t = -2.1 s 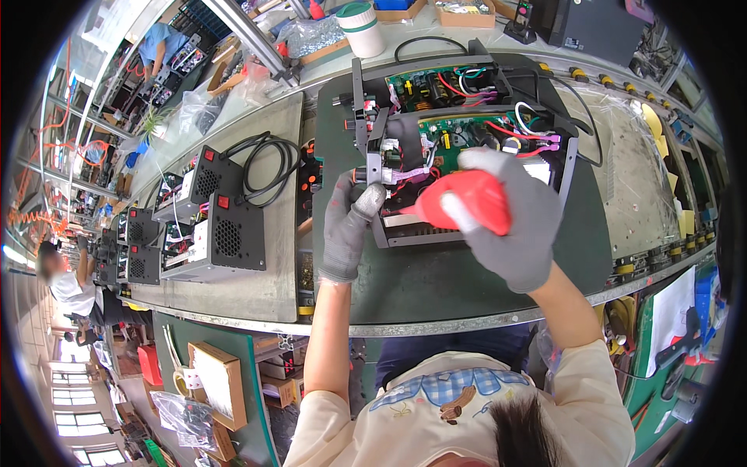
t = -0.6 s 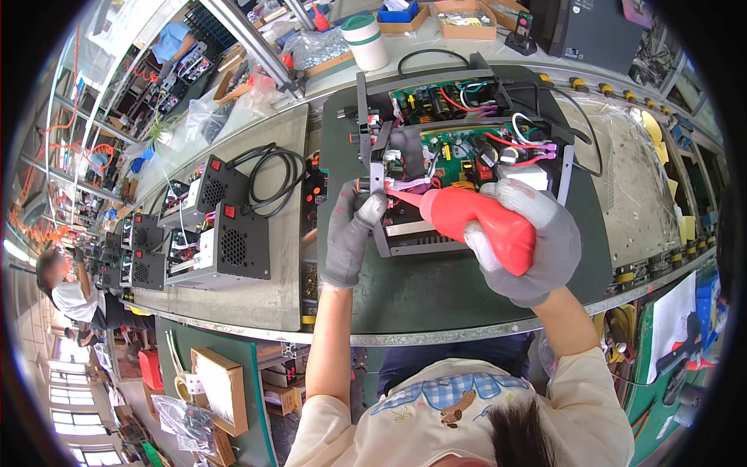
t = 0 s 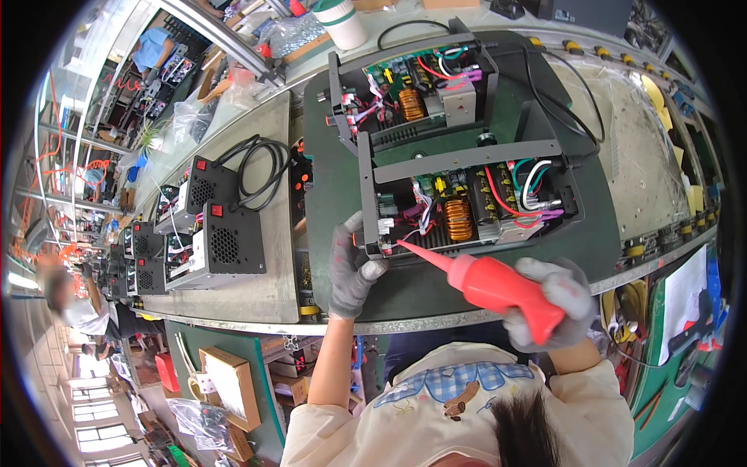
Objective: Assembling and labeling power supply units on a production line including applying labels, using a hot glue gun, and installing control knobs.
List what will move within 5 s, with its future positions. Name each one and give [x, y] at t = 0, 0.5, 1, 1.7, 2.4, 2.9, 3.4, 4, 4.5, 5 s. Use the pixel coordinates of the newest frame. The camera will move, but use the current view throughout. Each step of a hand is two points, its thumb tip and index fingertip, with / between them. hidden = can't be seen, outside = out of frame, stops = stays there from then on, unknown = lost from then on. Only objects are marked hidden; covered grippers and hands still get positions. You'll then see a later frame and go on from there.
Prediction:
red glue squeeze bottle: [500, 288] [445, 272] [480, 249] [495, 277] [506, 281] [685, 278] [670, 317] [688, 305] stops
black power cord: [543, 93] [543, 93] [543, 93] [543, 93] [543, 93] [543, 93] [543, 93] [527, 104] [487, 56] [341, 82]
black power cord: [409, 22] [409, 22] [409, 22] [409, 22] [409, 22] [409, 22] [409, 22] [578, 43] [520, 49] [420, 46]
left hand: [388, 267]/[364, 215] [390, 270]/[369, 213] [397, 269]/[372, 216] [402, 273]/[377, 217] [405, 270]/[379, 215] [389, 273]/[365, 225] [321, 111]/[320, 103] [318, 94]/[319, 86] [238, 162]/[240, 160] [377, 286]/[365, 275]
right hand: [485, 319]/[535, 282] [440, 292]/[453, 266] [478, 251]/[501, 211] [477, 289]/[522, 252] [493, 291]/[542, 254] [686, 298]/[683, 269] [666, 311]/[676, 312] [533, 78]/[530, 48] [518, 58]/[510, 51] [413, 58]/[432, 52]

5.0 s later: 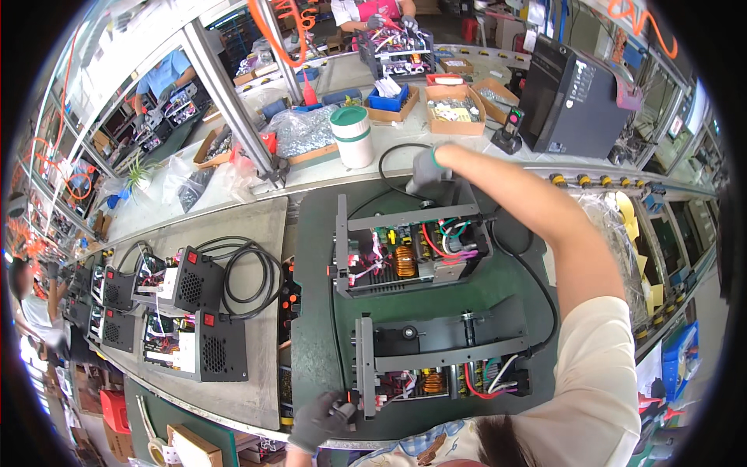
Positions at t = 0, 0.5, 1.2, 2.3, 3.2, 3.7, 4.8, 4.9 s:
open grey power supply unit: [441, 360] [441, 360] [441, 360] [573, 359] [685, 326] stops
open grey power supply unit: [411, 249] [411, 249] [411, 249] [558, 276] [675, 303] stops
dark green conveyor pallet: [420, 304] [420, 304] [420, 304] [529, 330] [717, 306] stops
black power cord: [344, 222] [342, 231] [311, 308] [440, 318] hidden hidden hidden hidden
black power cord: [423, 193] [473, 88] [385, 329] [612, 310] hidden hidden hidden hidden
grey conveyor pallet: [210, 315] [210, 315] [210, 315] [210, 315] [207, 330] [234, 343] [438, 321] [438, 321]
open grey power supply unit: [195, 344] [195, 344] [195, 344] [195, 344] [195, 344] [213, 353] [477, 314] [485, 324]
open grey power supply unit: [179, 280] [179, 280] [179, 280] [179, 280] [179, 280] [194, 277] [443, 285] [443, 285]
left hand: [352, 408]/[340, 396] [361, 397]/[349, 375] [323, 388]/[305, 372] [445, 379]/[438, 371] [283, 333]/[281, 332] [320, 345]/[315, 336] [311, 373]/[286, 357] [303, 344]/[262, 321]
right hand: [411, 194]/[429, 186] [468, 72]/[452, 59] [431, 334]/[418, 313] [490, 415]/[495, 407] [601, 299]/[600, 290] [349, 333]/[346, 334] [555, 285]/[547, 282] [588, 271]/[566, 271]

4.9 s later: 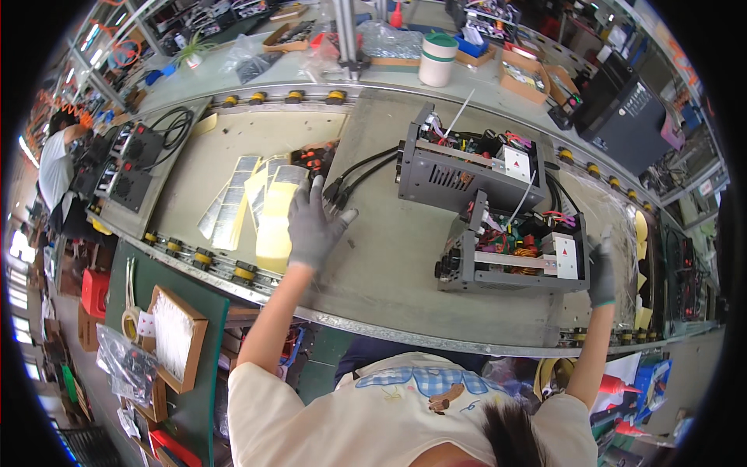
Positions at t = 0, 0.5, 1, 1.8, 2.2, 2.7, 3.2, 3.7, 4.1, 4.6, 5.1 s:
open grey power supply unit: [514, 251] [485, 289] [519, 300] stops
open grey power supply unit: [470, 167] [470, 167] [470, 167] [470, 167] [470, 167] [470, 167] [470, 167] [470, 167] [470, 167] [470, 167] [521, 163]
yellow label backing strip: [278, 216] [278, 216] [282, 208] [580, 125] [608, 178] [618, 230] [612, 227] [607, 220] [609, 221] [611, 219] [577, 212]
silver printed label: hidden hidden hidden [550, 173] [572, 199] [602, 202] [601, 202] [605, 201] [610, 196] [605, 165] [552, 206]
left hand: [349, 212]/[316, 177] [388, 190]/[371, 169] [297, 193]/[266, 178] [536, 158]/[491, 85] [569, 201]/[567, 191] [594, 212]/[598, 188] [584, 214]/[590, 198] [585, 211]/[590, 196] [593, 209]/[595, 194] [592, 187]/[586, 180] [500, 181]/[517, 159]
right hand: [606, 242]/[586, 239] [551, 297]/[553, 276] [615, 279]/[624, 259] [570, 155]/[559, 147] [614, 201]/[623, 180] [610, 215]/[610, 199] [600, 213]/[610, 201] [602, 206]/[610, 193] [606, 204]/[612, 195] [617, 183]/[606, 168] [567, 218]/[570, 211]

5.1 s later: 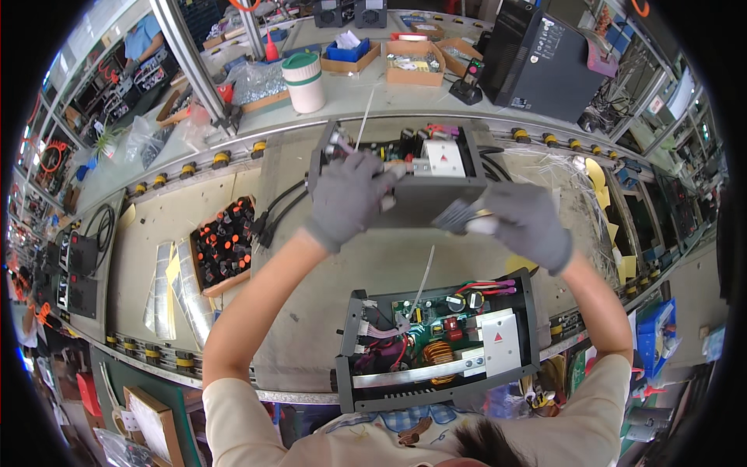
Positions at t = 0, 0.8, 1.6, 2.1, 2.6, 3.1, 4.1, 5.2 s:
yellow label backing strip: [484, 219] [463, 245] [474, 248] [466, 245] [465, 245] [464, 245] hidden hidden
sheet of silver labels: [194, 294] [194, 294] [194, 294] [194, 294] [194, 294] [194, 294] [194, 294] [171, 274]
silver printed label: [455, 216] [408, 202] [408, 207] [409, 202] [411, 202] [409, 202] [401, 191] hidden
left hand: [388, 203]/[399, 169] [387, 177]/[405, 151] [389, 177]/[406, 153] [387, 174]/[402, 156] [389, 177]/[405, 154] [388, 176]/[402, 156] [201, 269]/[191, 258] [162, 264]/[152, 261]
right hand: [480, 224]/[482, 214] [426, 208]/[440, 202] [426, 211]/[439, 204] [423, 205]/[441, 201] [428, 208]/[443, 202] [427, 205]/[442, 203] [414, 211]/[406, 201] [242, 266]/[229, 251]

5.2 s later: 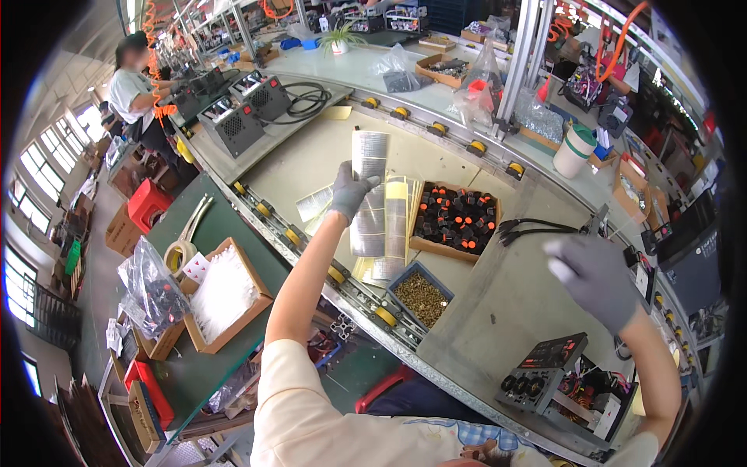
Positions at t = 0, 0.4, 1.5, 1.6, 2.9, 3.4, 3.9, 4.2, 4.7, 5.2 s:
sheet of silver labels: [369, 193] [437, 233] [450, 261] [448, 261] [384, 224] stops
silver printed label: [372, 146] [450, 177] [469, 195] [469, 195] [618, 222] [568, 420] [551, 446] [548, 435] [558, 432] [558, 430]
left hand: [379, 180]/[364, 167] [454, 201]/[449, 174] [468, 209]/[469, 199] [467, 210]/[468, 201] [405, 184]/[386, 162] [563, 412]/[577, 367] [542, 419]/[564, 398] [526, 414]/[544, 400] [529, 422]/[548, 409] [529, 422]/[552, 413]
right hand: [561, 268]/[557, 250] [453, 175]/[452, 151] [470, 177]/[478, 170] [470, 177]/[478, 171] [608, 237]/[606, 222] [565, 445]/[604, 422] [551, 449]/[555, 445] [543, 437]/[549, 438] [553, 435]/[560, 436] [552, 432]/[559, 435]

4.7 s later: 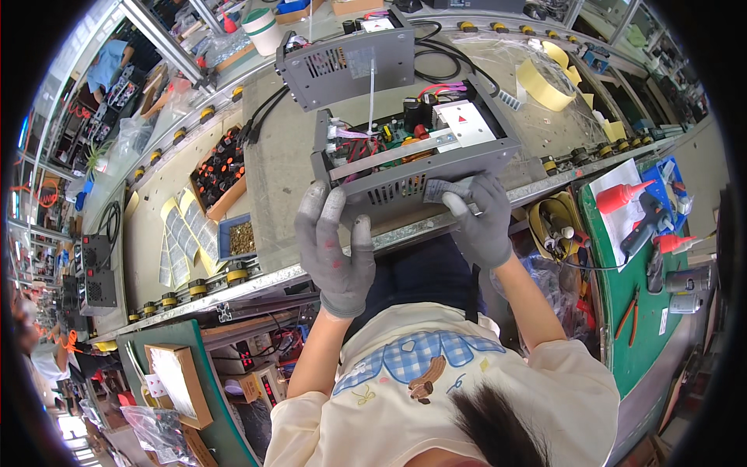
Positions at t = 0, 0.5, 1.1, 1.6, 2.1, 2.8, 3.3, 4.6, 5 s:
left hand: [362, 219]/[339, 191] [366, 218]/[348, 189] [368, 218]/[351, 190] [370, 215]/[355, 185] [372, 215]/[354, 185] [373, 215]/[355, 185] [379, 217]/[364, 186] [389, 209]/[375, 169] [388, 209]/[375, 168]

